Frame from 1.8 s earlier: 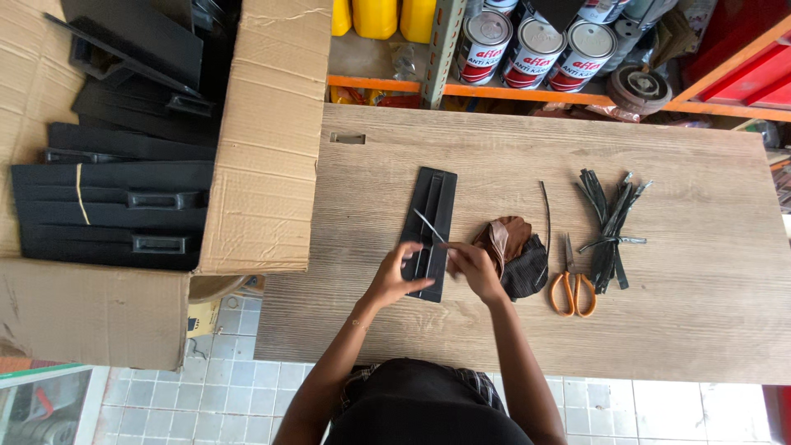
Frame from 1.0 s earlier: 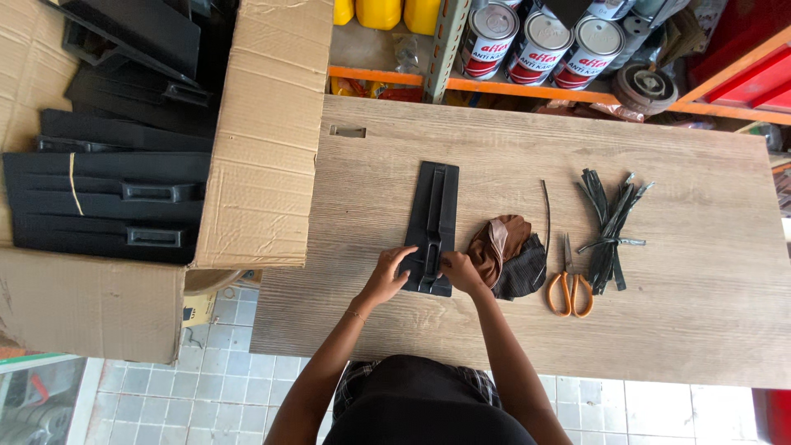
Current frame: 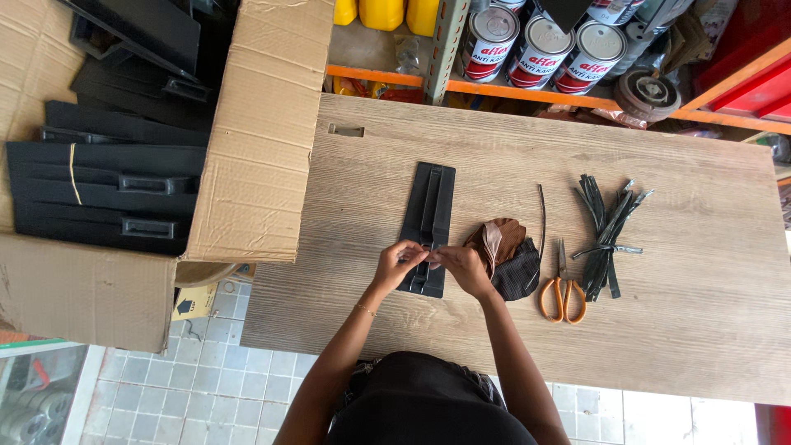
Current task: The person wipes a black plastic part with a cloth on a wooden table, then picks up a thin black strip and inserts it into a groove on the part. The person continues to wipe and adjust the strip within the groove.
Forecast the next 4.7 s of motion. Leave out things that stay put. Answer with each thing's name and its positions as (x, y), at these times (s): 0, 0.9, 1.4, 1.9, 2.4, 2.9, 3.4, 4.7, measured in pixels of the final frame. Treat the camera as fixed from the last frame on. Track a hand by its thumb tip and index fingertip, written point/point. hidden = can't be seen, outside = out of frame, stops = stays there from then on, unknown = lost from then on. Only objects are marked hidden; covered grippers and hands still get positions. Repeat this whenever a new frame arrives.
right hand: (431, 257)/(426, 254) (429, 245)/(433, 241) (430, 244)/(431, 240) (432, 243)/(436, 238) (439, 240)/(439, 232) (432, 241)/(432, 239) stops

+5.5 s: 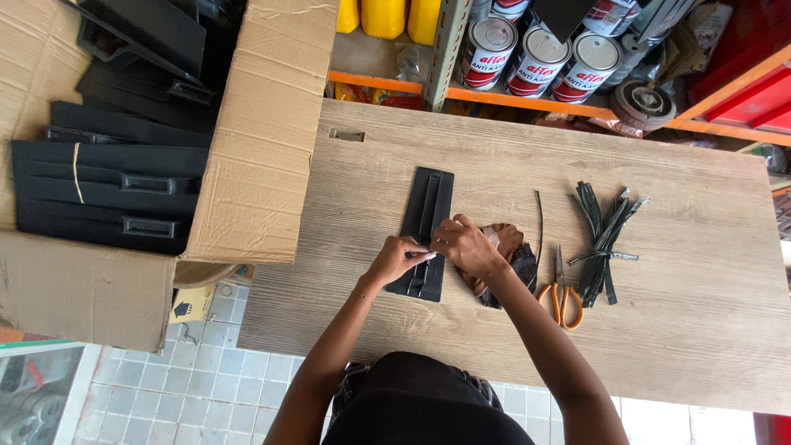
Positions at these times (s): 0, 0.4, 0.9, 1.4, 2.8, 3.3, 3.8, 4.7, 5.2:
thin black twist-tie strip: (431, 252) (431, 249) (426, 252) (430, 252) (428, 249) (426, 248) (421, 248) stops
left hand: (430, 258)/(433, 251) (432, 253)/(436, 248) (428, 251)/(431, 245) (428, 259)/(431, 251) (424, 252)/(421, 245) (421, 253)/(420, 227) (420, 249)/(414, 234) (413, 250)/(406, 242) (413, 254)/(409, 250)
right hand: (435, 248)/(438, 248) (435, 248)/(443, 248) (426, 263)/(430, 262) (429, 245)/(439, 248) (426, 261)/(436, 249) (432, 245)/(436, 245) (417, 257)/(418, 255) (414, 254)/(418, 232) (411, 258)/(411, 252)

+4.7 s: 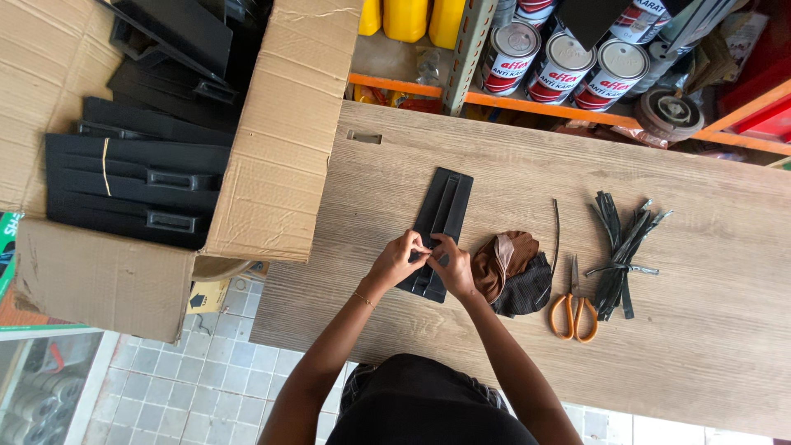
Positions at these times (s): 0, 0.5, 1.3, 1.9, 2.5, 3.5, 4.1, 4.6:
right hand: (428, 258)/(433, 237) (425, 262)/(425, 256) (432, 253)/(452, 239) (436, 251)/(457, 252) (441, 260)/(457, 256) (439, 252)/(448, 250) (440, 253)/(459, 255) (440, 255)/(443, 251)

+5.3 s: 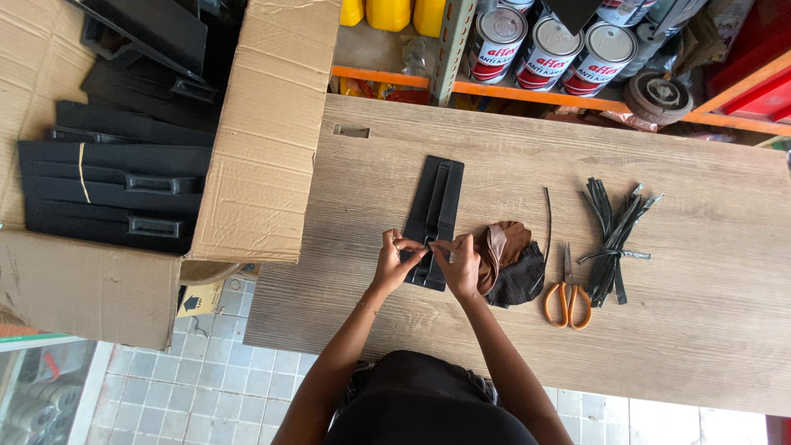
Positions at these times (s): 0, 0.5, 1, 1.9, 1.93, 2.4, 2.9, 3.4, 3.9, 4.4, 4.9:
left hand: (426, 252)/(404, 236) (421, 251)/(402, 232) (425, 254)/(409, 237) (428, 247)/(427, 239) (428, 246)/(427, 239) (427, 247)/(426, 239) (430, 248)/(431, 241) stops
right hand: (433, 247)/(453, 247) (428, 249)/(436, 250) (431, 249)/(437, 254) (435, 248)/(454, 249) (435, 248)/(454, 248) (431, 244)/(456, 239) (435, 241)/(461, 240) (437, 237)/(463, 234) (432, 240)/(438, 239) stops

